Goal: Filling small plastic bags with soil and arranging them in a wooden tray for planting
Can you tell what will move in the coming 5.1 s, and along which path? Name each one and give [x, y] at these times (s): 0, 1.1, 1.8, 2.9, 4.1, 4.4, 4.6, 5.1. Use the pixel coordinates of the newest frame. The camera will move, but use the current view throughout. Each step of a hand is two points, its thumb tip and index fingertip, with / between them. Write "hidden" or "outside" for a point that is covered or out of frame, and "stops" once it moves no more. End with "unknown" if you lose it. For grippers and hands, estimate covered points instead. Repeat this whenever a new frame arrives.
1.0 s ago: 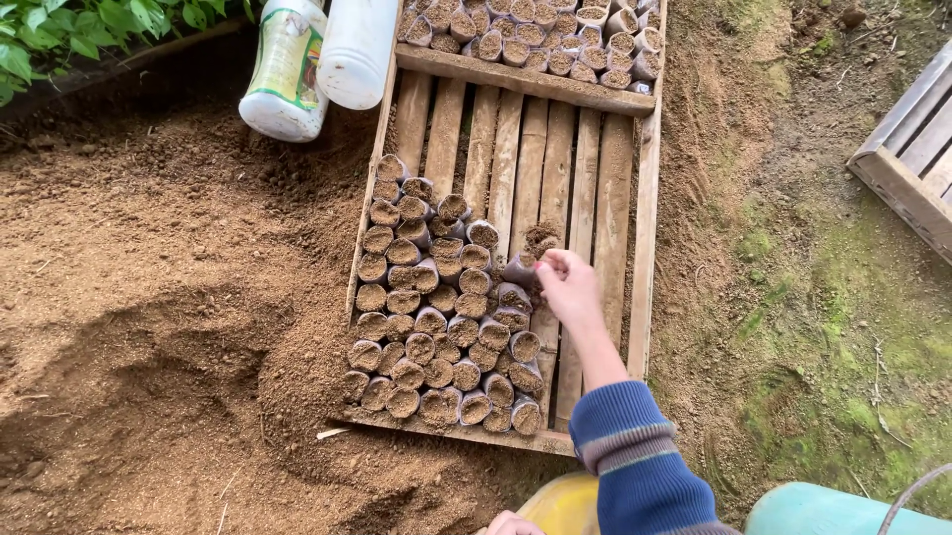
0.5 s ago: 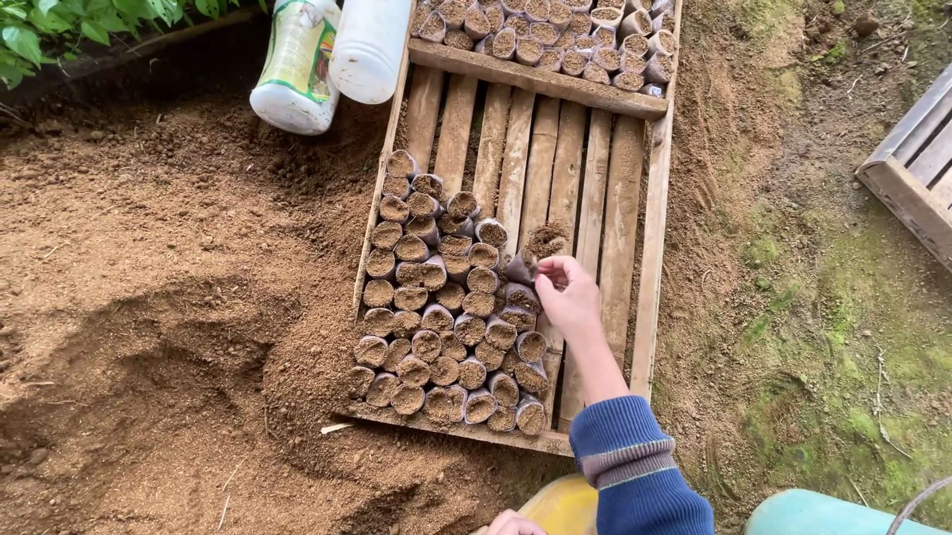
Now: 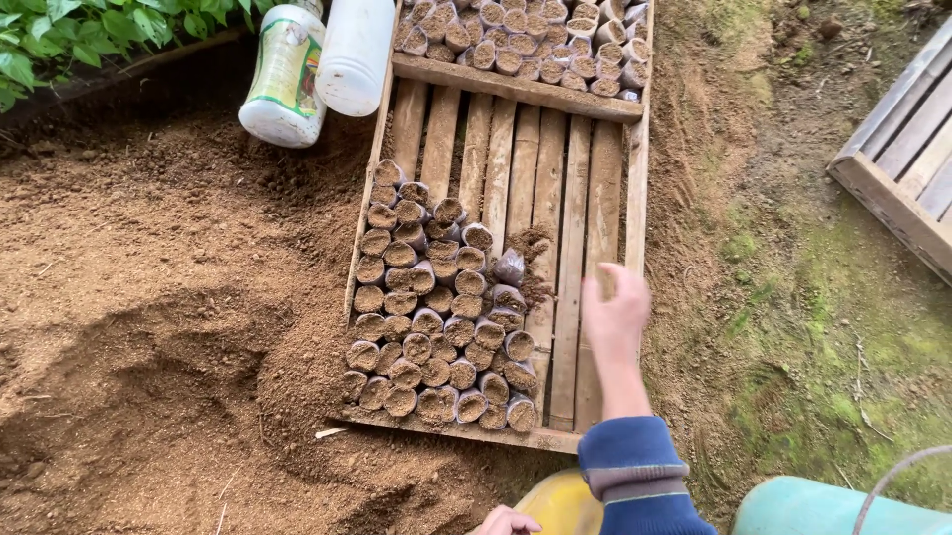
wooden slatted tray with soil bags: [509, 201] [535, 200] [542, 213] [537, 208] [551, 225] [550, 230] [549, 225] [544, 220]
bunch of empty clear plastic bags: hidden [460, 489] [465, 520] [459, 499] [460, 504] [465, 504] [467, 502] [479, 510]
left hand: outside/[541, 525] [442, 459]/[462, 476] [442, 488]/[464, 503] [421, 469]/[445, 504] [454, 464]/[478, 474] [458, 465]/[473, 494] [457, 465]/[481, 477] [471, 469]/[479, 496]
right hand: [591, 282]/[598, 265] [663, 360]/[660, 373] [651, 407]/[666, 406] [651, 392]/[629, 408] [660, 379]/[682, 383] [657, 381]/[689, 380] [655, 381]/[691, 379] [633, 393]/[700, 372]

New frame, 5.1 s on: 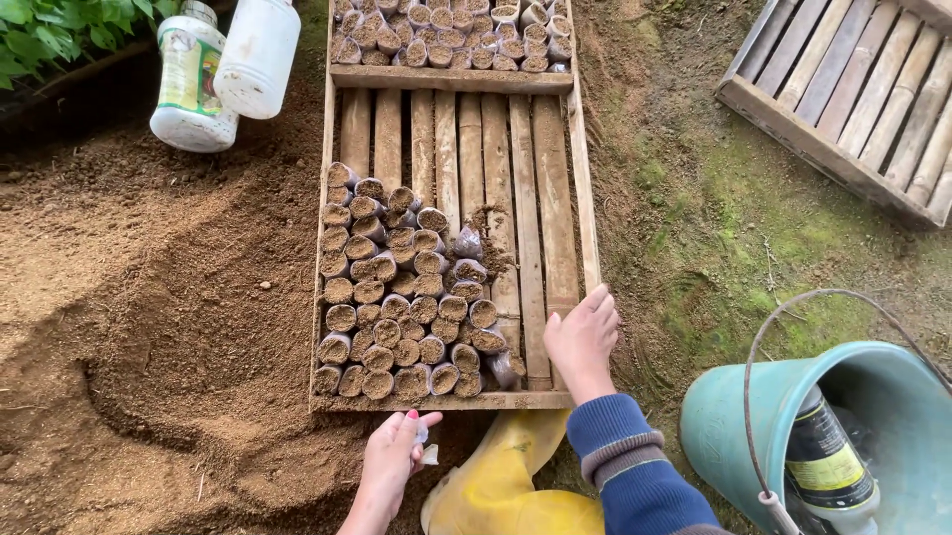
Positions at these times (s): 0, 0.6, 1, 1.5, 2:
bunch of empty clear plastic bags: [425, 444] [428, 474] [421, 473] [433, 468] [435, 465]
left hand: [414, 411]/[424, 432] [426, 421]/[447, 430] [425, 424]/[439, 433] [435, 424]/[449, 427] [439, 429]/[453, 429]
right hand: [554, 317]/[609, 286] [484, 371]/[499, 338] [493, 372]/[513, 344] [496, 370]/[504, 348] [484, 378]/[498, 354]

